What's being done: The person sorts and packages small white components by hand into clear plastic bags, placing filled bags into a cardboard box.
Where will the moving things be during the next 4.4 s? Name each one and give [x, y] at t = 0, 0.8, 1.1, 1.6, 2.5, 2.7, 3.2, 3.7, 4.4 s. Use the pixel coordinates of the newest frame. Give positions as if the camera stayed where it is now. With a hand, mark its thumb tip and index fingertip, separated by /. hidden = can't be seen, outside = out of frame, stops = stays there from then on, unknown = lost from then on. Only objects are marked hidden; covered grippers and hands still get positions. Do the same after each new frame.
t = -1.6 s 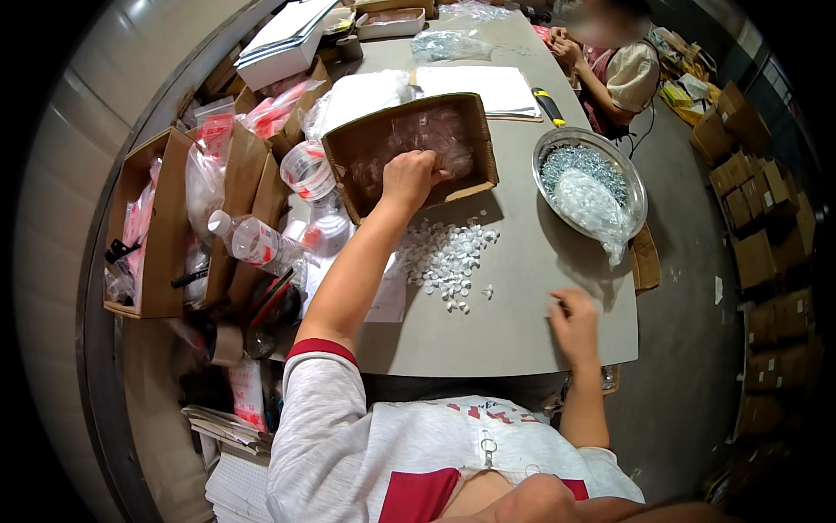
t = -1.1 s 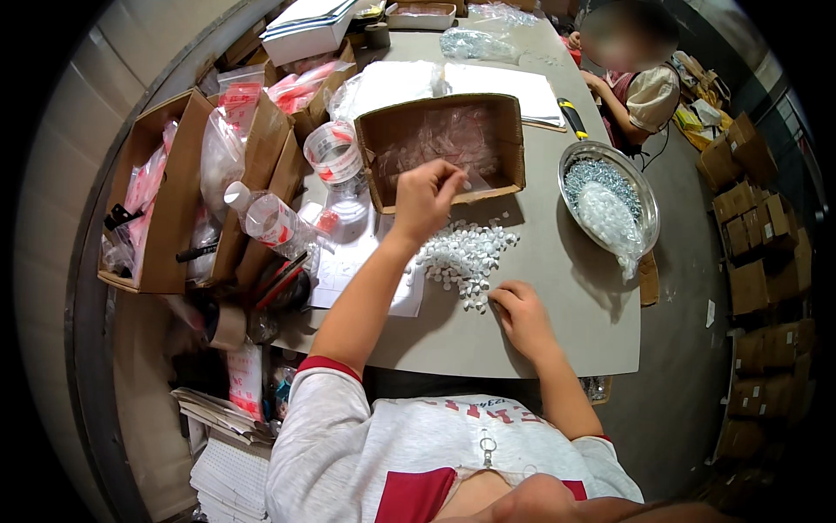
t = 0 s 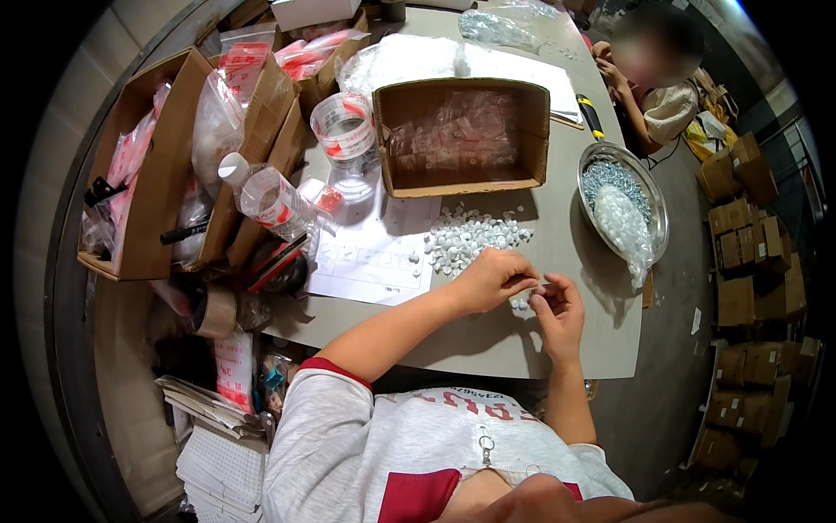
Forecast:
small clear zip bag: [537, 286] [505, 258] [511, 286] [523, 290] [502, 249] [508, 262] [501, 258] [510, 287] [508, 296]
left hand: [534, 286]/[532, 279] [523, 262]/[521, 260] [529, 273]/[518, 273] [531, 309]/[527, 292] [525, 269]/[506, 259] [522, 284]/[507, 270] [512, 278]/[500, 270] [518, 305]/[515, 295] [507, 324]/[512, 306]
right hand: [534, 298]/[545, 275] [515, 317]/[509, 305] [531, 314]/[528, 301] [530, 288]/[530, 276] [496, 312]/[494, 300] [520, 305]/[519, 296] [514, 295]/[512, 283] [522, 289]/[520, 279] [528, 306]/[521, 291]

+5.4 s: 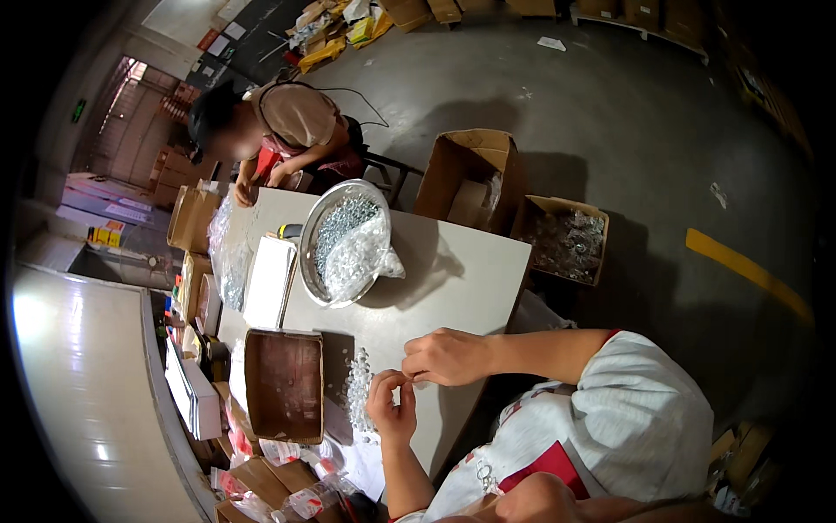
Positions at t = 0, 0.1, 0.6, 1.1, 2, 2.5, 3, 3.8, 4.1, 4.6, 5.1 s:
small clear zip bag: [417, 380] [428, 372] [540, 210] [568, 193] [571, 234] hidden hidden hidden hidden hidden hidden
left hand: [405, 381]/[403, 380] [411, 376]/[408, 373] [424, 380]/[413, 371] [435, 383]/[423, 374] [513, 346]/[516, 306] unknown
right hand: [417, 383]/[415, 375] [426, 372]/[425, 366] [534, 198]/[539, 198] [560, 188]/[562, 186] [567, 247]/[568, 246] [546, 257]/[545, 248] [540, 259]/[536, 250] [554, 228]/[552, 225] [547, 228]/[546, 226] [552, 231]/[555, 223] [548, 248]/[543, 236]

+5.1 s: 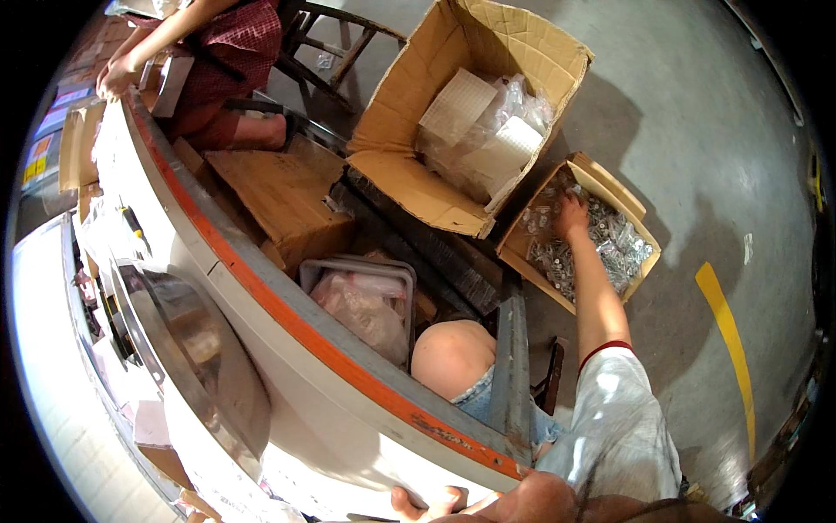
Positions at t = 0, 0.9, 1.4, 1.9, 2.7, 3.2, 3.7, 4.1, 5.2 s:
right hand: [557, 216]/[557, 194] [530, 257]/[521, 241] [541, 252]/[534, 232] [533, 293]/[534, 281] [567, 360]/[575, 346] [583, 371]/[589, 359] [645, 328]/[651, 317] [555, 321]/[555, 308] [549, 141]/[549, 128]

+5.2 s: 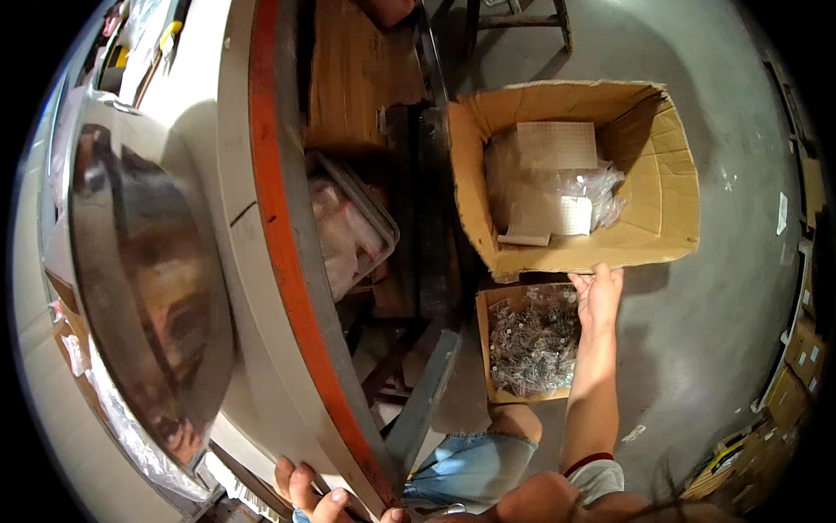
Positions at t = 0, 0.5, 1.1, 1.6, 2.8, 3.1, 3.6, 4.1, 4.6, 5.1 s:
large open cardboard box with plastic sheets: [572, 178] [572, 378] stops
left hand: [319, 492]/[285, 461] [372, 498]/[292, 481] [354, 497]/[277, 481] [352, 500]/[274, 479] [428, 514]/[436, 509] [444, 509]/[456, 509] [206, 394]/[204, 394] [126, 357]/[139, 357] [209, 393]/[197, 387] [214, 380]/[201, 375]
right hand: [597, 260]/[604, 247] [541, 284]/[540, 278] [475, 243]/[473, 238] [473, 241]/[469, 233] [385, 406]/[389, 396] [398, 392]/[403, 381] [510, 434]/[521, 428] [381, 496]/[387, 495] [290, 431]/[285, 423] [291, 435]/[289, 426]

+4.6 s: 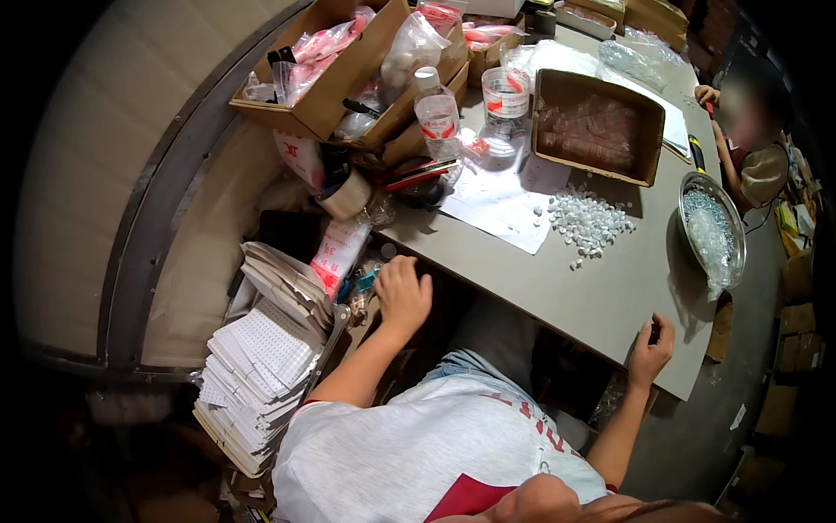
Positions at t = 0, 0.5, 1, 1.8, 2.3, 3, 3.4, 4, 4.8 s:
small clear zip bag: hidden hidden hidden hidden [582, 131] [617, 220] [626, 193] [623, 199] [592, 191]
left hand: [424, 276]/[411, 258] [401, 271]/[382, 253] [389, 244]/[387, 253] [559, 141]/[558, 143] [582, 137]/[581, 134] [609, 221]/[604, 219] [624, 245]/[616, 242] [607, 222]/[603, 223] [599, 194]/[592, 197]
right hand: [650, 325]/[656, 317] [649, 327]/[652, 321] [641, 323]/[644, 317] [636, 335]/[639, 330] [630, 331]/[633, 327] [612, 242]/[627, 221] [628, 198]/[647, 190] [627, 207]/[649, 194] [594, 268]/[593, 252]

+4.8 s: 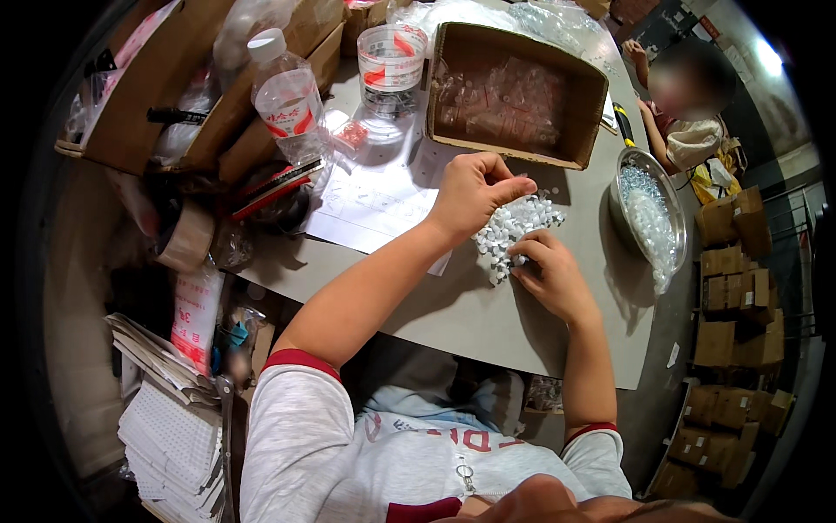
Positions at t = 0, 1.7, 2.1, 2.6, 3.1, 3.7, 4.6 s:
small clear zip bag: [515, 182] [527, 262] [510, 214] [522, 234] [527, 250] [534, 244] [566, 272]
left hand: [524, 185]/[514, 188] [528, 278]/[530, 263] [542, 227]/[521, 228] [538, 253]/[518, 242] [546, 283]/[528, 268] [542, 240]/[535, 236] [537, 238]/[530, 235]
right hand: [518, 272]/[516, 254] [534, 270]/[537, 258] [532, 281]/[532, 258] [549, 264]/[549, 255] [554, 261]/[552, 246] [546, 250]/[548, 246] [582, 276]/[580, 275]

